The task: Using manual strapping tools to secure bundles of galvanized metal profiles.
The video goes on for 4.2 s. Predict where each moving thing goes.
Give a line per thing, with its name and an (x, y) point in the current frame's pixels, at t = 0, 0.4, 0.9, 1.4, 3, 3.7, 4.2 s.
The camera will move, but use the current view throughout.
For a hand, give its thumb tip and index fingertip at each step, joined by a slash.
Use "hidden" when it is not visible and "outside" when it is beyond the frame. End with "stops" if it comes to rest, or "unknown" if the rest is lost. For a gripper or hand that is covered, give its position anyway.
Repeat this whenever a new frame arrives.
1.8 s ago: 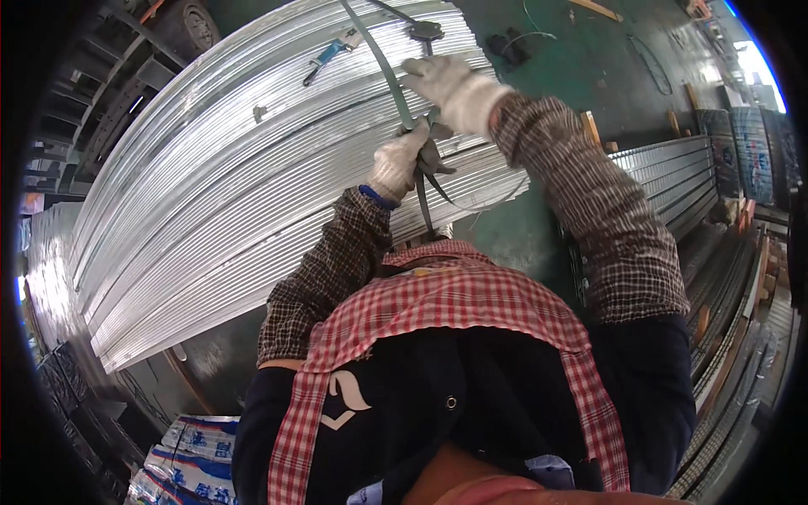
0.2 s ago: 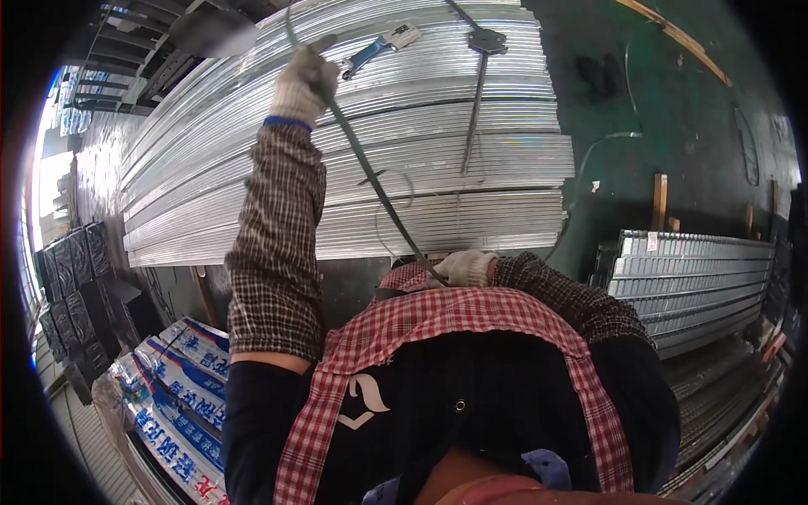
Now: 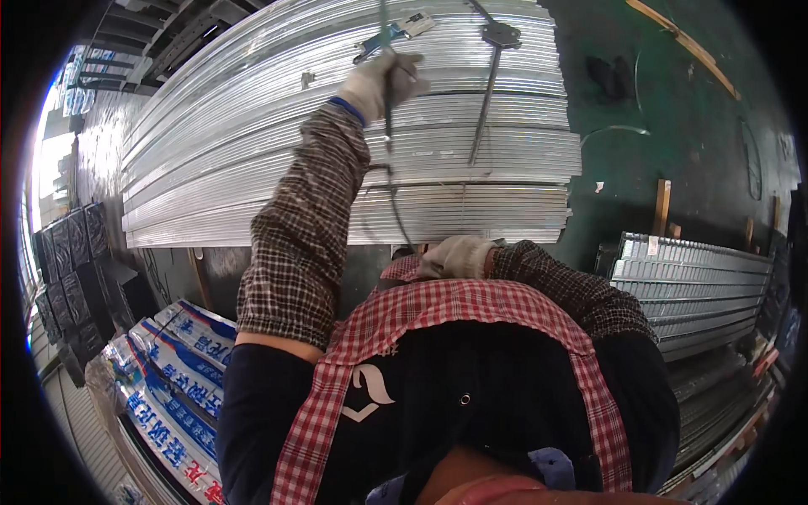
green plastic strap: (388, 114) (419, 150) (429, 146) (437, 158) (407, 130) (414, 138) (433, 111)
left hand: (399, 50)/(415, 61) (428, 116)/(432, 128) (430, 119)/(443, 127) (427, 129)/(438, 132) (411, 131)/(432, 156) (422, 147)/(434, 160) (436, 154)/(445, 158)
right hand: (442, 271)/(436, 271) (429, 239)/(437, 242) (426, 201)/(416, 191) (442, 204)/(436, 183) (464, 237)/(461, 226) (443, 152)/(442, 141) (434, 122)/(435, 127)

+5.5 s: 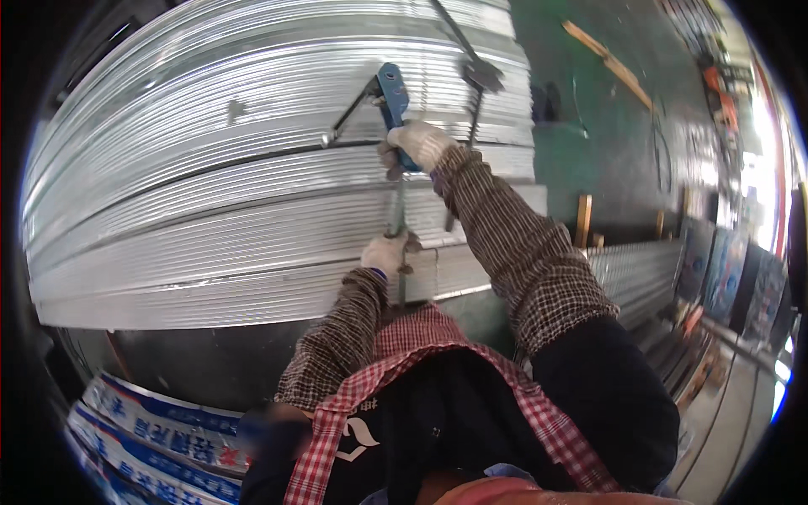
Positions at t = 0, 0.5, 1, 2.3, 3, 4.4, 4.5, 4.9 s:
green plastic strap: (398, 212) (386, 202) (381, 208) (384, 209) (406, 231) (371, 171) (375, 174) (406, 189)
blue strap tensioner: (395, 111) (500, 199) (495, 175) (442, 239) (434, 232) (444, 234) (444, 234) (428, 246)
left hand: (406, 233)/(413, 241) (404, 212)/(406, 218) (397, 220)/(400, 222) (397, 227)/(396, 226) (423, 263)/(417, 263) (358, 54)/(357, 50) (401, 74)/(399, 72) (404, 113)/(410, 115)
right hand: (386, 137)/(382, 152) (505, 224)/(496, 221) (492, 198)/(500, 202) (457, 283)/(465, 274) (435, 281)/(444, 273) (402, 306)/(396, 280) (440, 276)/(446, 253) (424, 288)/(419, 293)

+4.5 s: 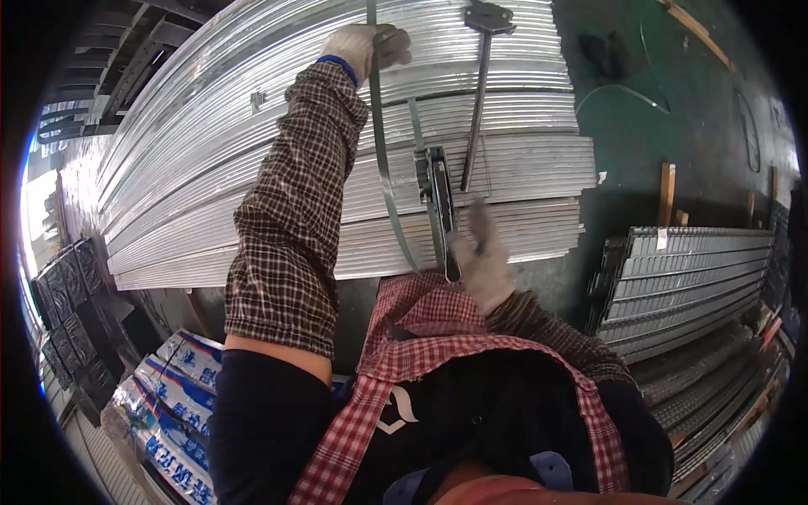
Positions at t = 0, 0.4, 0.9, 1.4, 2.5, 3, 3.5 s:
green plastic strap: (380, 139) (400, 150) (393, 174) stops
blue strap tensioner: (438, 196) (433, 208) (434, 210) (436, 210) (430, 209) (422, 211) (418, 211)
left hand: (381, 38)/(385, 36) (381, 75)/(394, 75) (408, 197)/(405, 184) (422, 216)/(405, 184) (427, 222)/(407, 189) stops
right hand: (444, 242)/(458, 216) (439, 255)/(437, 260) (454, 265)/(456, 268) (462, 263)/(462, 266) (454, 255)/(465, 248) (445, 247)/(450, 257) (437, 249)/(443, 262)

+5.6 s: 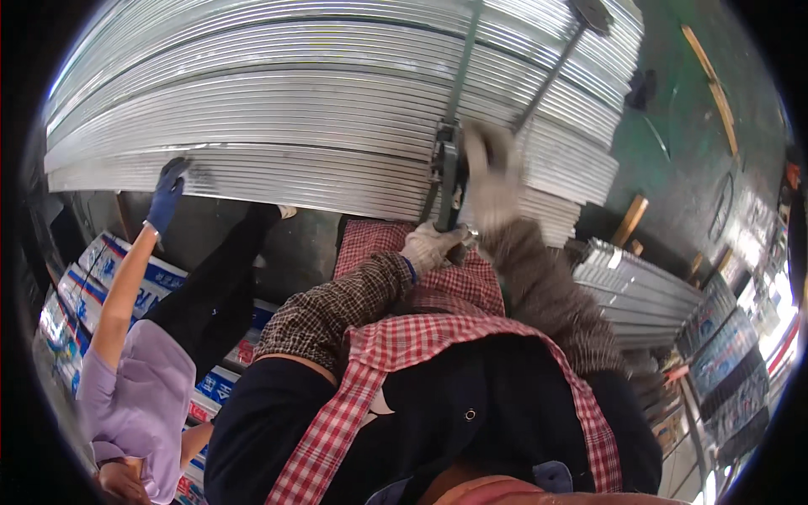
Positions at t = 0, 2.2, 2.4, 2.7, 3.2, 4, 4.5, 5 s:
blue strap tensioner: (448, 170) (458, 151) (458, 150) (460, 148) (466, 146) (439, 120) (452, 119) (460, 122)
left hand: (456, 226)/(460, 233) (470, 229)/(471, 234) (454, 238)/(456, 234) (475, 228)/(469, 238) (455, 227)/(454, 221) (417, 211)/(406, 214) (410, 201)/(404, 211) (450, 220)/(444, 223)
right hand: (472, 162)/(472, 154) (478, 134)/(479, 117) (460, 168)/(470, 153) (492, 114)/(493, 103) (456, 184)/(474, 170) (460, 162)/(463, 144) (447, 146)/(457, 140) (461, 150)/(460, 123)

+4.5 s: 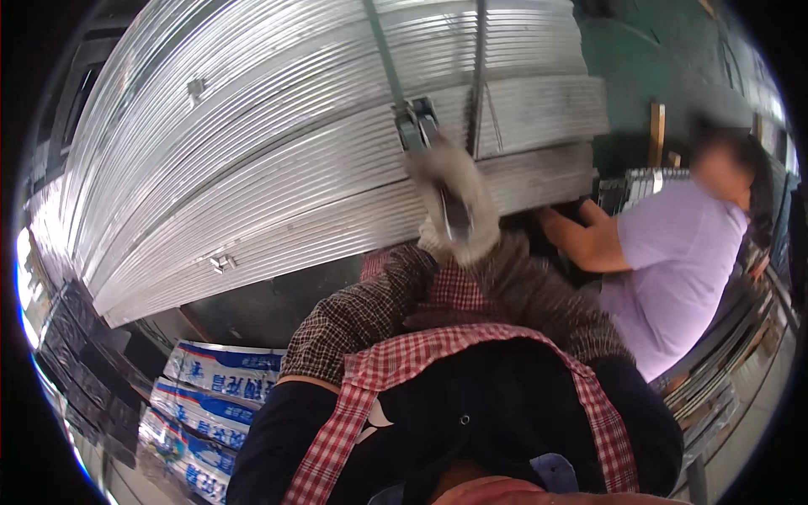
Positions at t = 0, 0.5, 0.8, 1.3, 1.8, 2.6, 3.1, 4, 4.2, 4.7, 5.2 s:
left hand: (430, 220)/(429, 232) (475, 221)/(471, 227) (446, 200)/(443, 187) (457, 218)/(450, 206) (432, 189)/(443, 200) (445, 212)/(445, 203) (472, 221)/(468, 212) (482, 234)/(483, 222) (485, 242)/(484, 232) (493, 239)/(495, 233) (473, 212)/(484, 209)
right hand: (410, 181)/(414, 171) (431, 171)/(417, 147) (421, 204)/(431, 195) (425, 172)/(421, 155) (427, 218)/(441, 215) (429, 233)/(438, 218) (433, 238)/(441, 215) (456, 256)/(458, 244) (491, 255)/(462, 259) (501, 189)/(458, 228) (456, 227)/(441, 227)

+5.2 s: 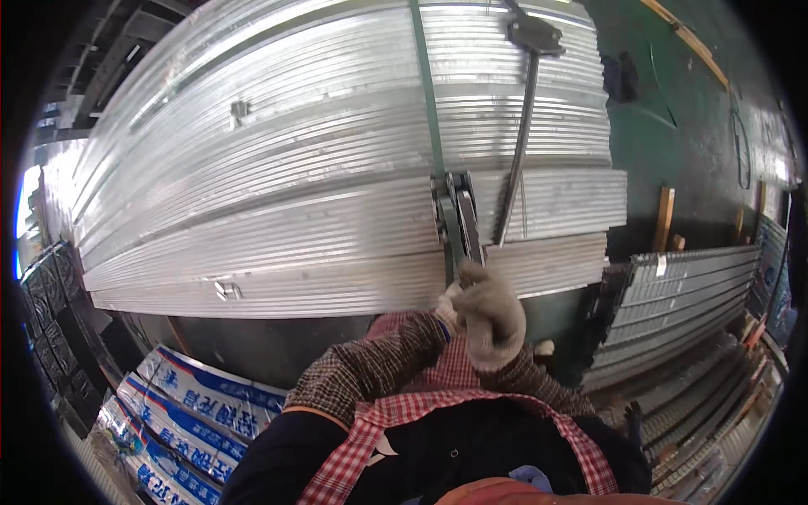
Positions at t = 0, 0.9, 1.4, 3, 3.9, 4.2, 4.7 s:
blue strap tensioner: (457, 215) (455, 215) (461, 246) stops
small metal seal clip: hidden hidden hidden (472, 195) (435, 138) stops
left hand: (485, 288)/(495, 286) (417, 339)/(434, 342) (435, 294)/(429, 269) (483, 207)/(484, 166) (441, 156)/(432, 168) stops
right hand: (479, 306)/(467, 304) (449, 288)/(455, 280) (496, 263)/(516, 210) (485, 204)/(469, 185) (440, 138)/(444, 139) stops

